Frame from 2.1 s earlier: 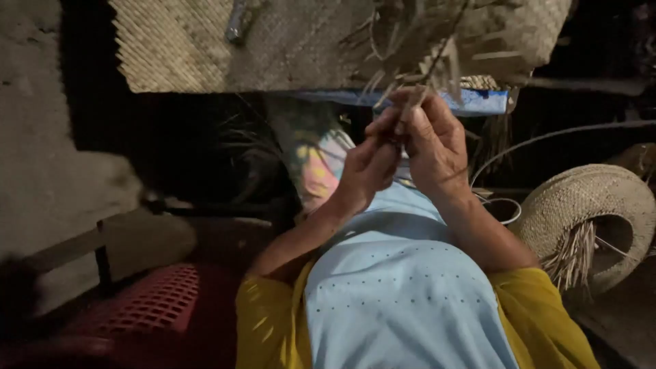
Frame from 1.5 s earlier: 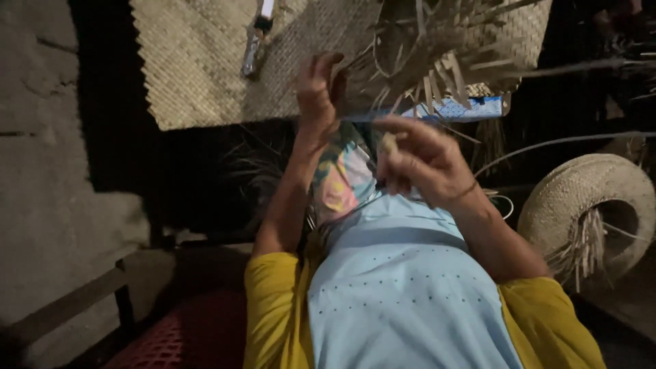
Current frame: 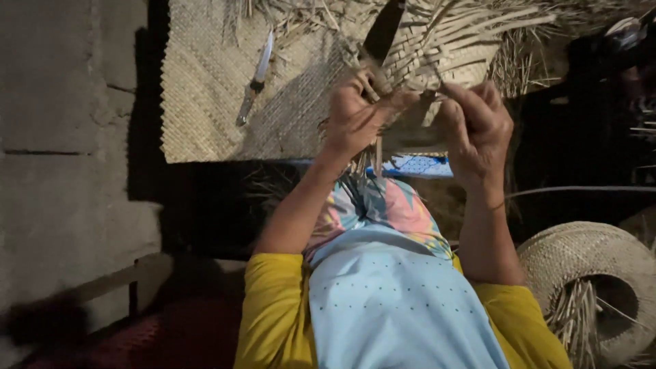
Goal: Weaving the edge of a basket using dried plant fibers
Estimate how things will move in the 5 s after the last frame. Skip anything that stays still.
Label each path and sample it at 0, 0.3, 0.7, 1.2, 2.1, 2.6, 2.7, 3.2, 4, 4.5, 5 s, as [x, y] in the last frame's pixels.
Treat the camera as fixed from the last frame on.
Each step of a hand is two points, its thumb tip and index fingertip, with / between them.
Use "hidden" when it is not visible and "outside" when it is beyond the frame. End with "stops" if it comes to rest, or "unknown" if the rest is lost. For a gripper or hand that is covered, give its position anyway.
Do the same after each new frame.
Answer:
woven palm-fiber basket: [430, 67] [421, 69] [424, 75] [431, 81] [430, 80] [424, 84] [422, 86] [419, 83] [421, 90] [422, 86] [421, 85]
wooden-handled weaving needle: [441, 84] [453, 100] [464, 130] [536, 148] [558, 145] [538, 135] [537, 135] [554, 146] [562, 144] [557, 132] [527, 130]
left hand: [414, 100]/[384, 101] [386, 108]/[352, 82] [389, 87]/[401, 72] [396, 102]/[404, 88] [407, 101]/[377, 110] [411, 71]/[403, 87] [399, 67]/[375, 98] [383, 97]/[353, 115] [399, 96]/[365, 120] [401, 78]/[363, 106] [409, 86]/[392, 100]
right hand: [443, 105]/[443, 86] [463, 126]/[461, 103] [438, 125]/[424, 102] [456, 129]/[431, 105] [470, 136]/[434, 115] [453, 130]/[421, 111] [448, 127]/[418, 111] [464, 130]/[432, 115] [470, 135]/[442, 120] [475, 128]/[438, 109] [437, 139]/[411, 124]

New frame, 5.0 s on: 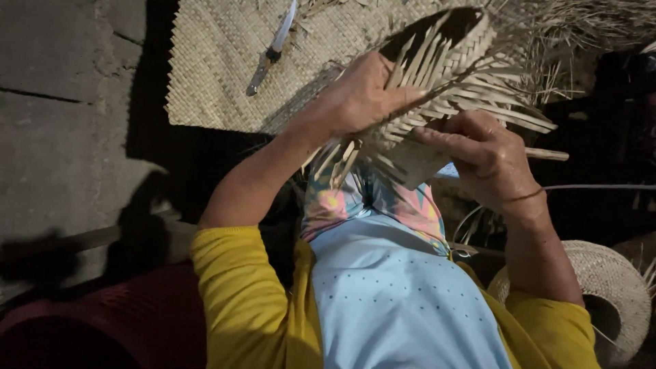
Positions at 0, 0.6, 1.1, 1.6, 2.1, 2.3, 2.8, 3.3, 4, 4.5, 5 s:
wooden-handled weaving needle: [535, 153] [550, 168] [560, 168] [551, 161] [549, 162] [550, 160] [561, 167] [554, 149] [557, 149] [557, 150] [561, 143]
left hand: [420, 98]/[402, 110] [433, 86]/[420, 93] [434, 93]/[410, 105] [438, 95]/[398, 102] [417, 97]/[397, 108] [416, 96]/[393, 110] [420, 105]/[384, 108] [429, 101]/[405, 109] [409, 96]/[379, 113] [415, 101]/[376, 114] [423, 102]/[381, 112]
right hand: [443, 153]/[418, 136] [464, 151]/[431, 129] [464, 159]/[432, 130] [471, 148]/[434, 122] [457, 148]/[427, 125] [465, 149]/[430, 125] [439, 171]/[429, 130] [460, 144]/[430, 127] [463, 138]/[433, 123] [452, 139]/[436, 129] [450, 143]/[436, 130]

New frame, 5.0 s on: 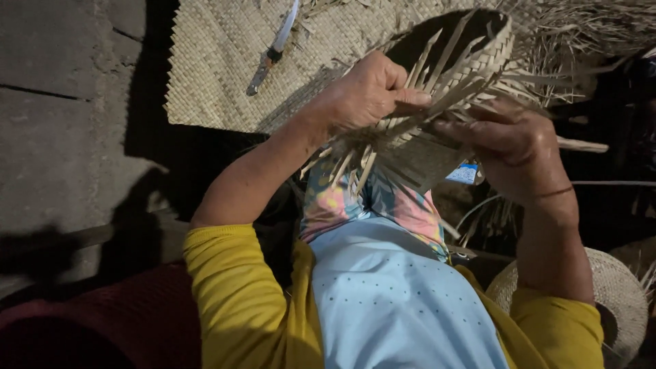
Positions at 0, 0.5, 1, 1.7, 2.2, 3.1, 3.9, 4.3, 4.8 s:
woven palm-fiber basket: [439, 97] [433, 94] [432, 95] [433, 92] [432, 92] [434, 93] [433, 89] [431, 87] [427, 80]
wooden-handled weaving needle: [566, 144] [554, 132] [558, 131] [555, 138] [551, 134] [547, 132] [534, 130] [530, 132] [519, 136]
left hand: [427, 101]/[385, 110] [393, 84]/[405, 81] [391, 101]/[382, 114] [403, 105]/[395, 118] [396, 132]/[410, 121] [420, 105]/[388, 121] [405, 107]/[407, 114] [383, 148]/[411, 83] [389, 132]/[396, 136]
right hand: [454, 142]/[441, 129] [455, 131]/[450, 121] [445, 138]/[448, 128] [451, 143]/[437, 120] [444, 132]/[446, 126] [437, 140]/[441, 132] [430, 135]/[416, 114] [437, 146]/[421, 110] [430, 129]/[414, 98]

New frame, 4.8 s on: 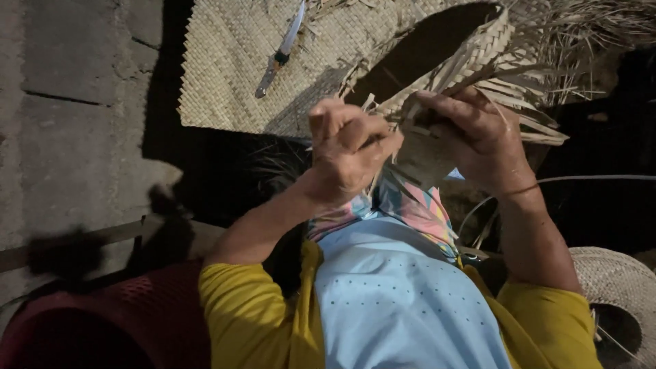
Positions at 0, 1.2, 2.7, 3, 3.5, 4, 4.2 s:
woven palm-fiber basket: [436, 82] [424, 79] [422, 82] [423, 84] [424, 82] [428, 78] [425, 76]
wooden-handled weaving needle: [531, 137] [506, 141] [519, 142] [523, 146] [517, 146] stops
left hand: [397, 134]/[403, 138] [376, 117]/[369, 105] [375, 114]/[372, 108] [381, 113]/[376, 103] [370, 115]/[373, 102] [381, 108]/[377, 96] [374, 93]/[366, 78]
right hand: [439, 131]/[423, 99] [409, 119]/[394, 106] [416, 128]/[412, 112] [418, 131]/[414, 115] [413, 131]/[410, 118] [423, 136]/[398, 116] [433, 139]/[399, 116]

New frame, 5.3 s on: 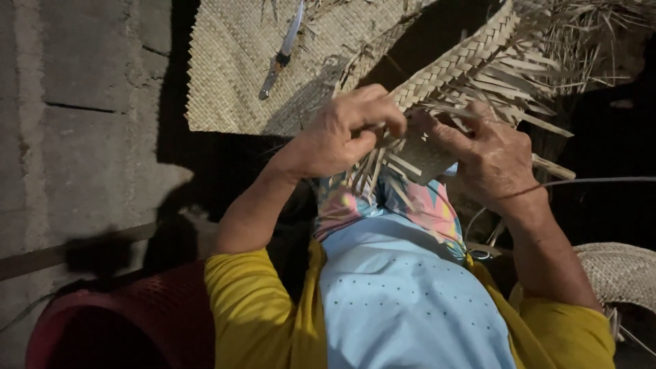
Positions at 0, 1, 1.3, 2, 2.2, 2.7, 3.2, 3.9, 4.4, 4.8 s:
wooden-handled weaving needle: [543, 165] [544, 168] [552, 172] [552, 172] [553, 179] [540, 167] [544, 161] [561, 162] [559, 156] [551, 148]
left hand: [373, 132]/[400, 136] [377, 142]/[405, 103] [379, 140]/[406, 104] [392, 131]/[406, 102] [391, 126]/[408, 105] [398, 121]/[412, 106] [385, 121]/[413, 100] [386, 130]/[415, 97] stops
right hand: [438, 158]/[423, 119] [458, 166]/[415, 126] [451, 169]/[427, 126] [451, 173]/[429, 124] [452, 176]/[441, 125] [457, 158]/[419, 134] [463, 162]/[425, 131] [458, 165]/[423, 129] [458, 160]/[423, 130] [449, 166]/[423, 132]

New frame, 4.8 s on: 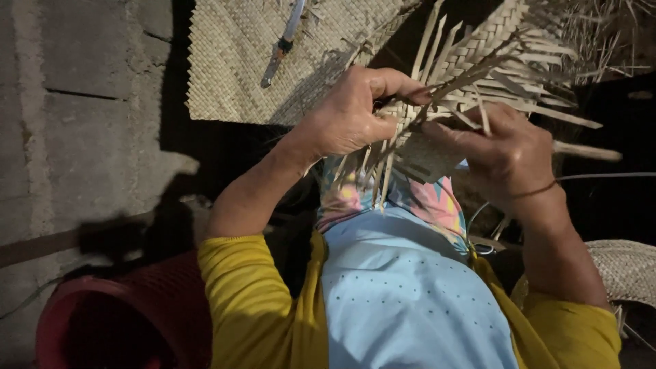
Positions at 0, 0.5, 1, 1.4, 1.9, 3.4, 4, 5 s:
wooden-handled weaving needle: [564, 148] [551, 141] [549, 132] [550, 132] [544, 131] stops
left hand: [390, 126]/[424, 95] [392, 126]/[429, 96] [377, 128]/[425, 81] [383, 135]/[426, 71] [396, 160]/[404, 156] [386, 127]/[388, 123] stops
right hand: [455, 164]/[430, 128] [448, 158]/[433, 133] [448, 147]/[435, 130] [452, 140]/[437, 131] [448, 139]/[431, 121] [439, 135]/[436, 123] [451, 136]/[439, 118] [448, 137]/[443, 119]

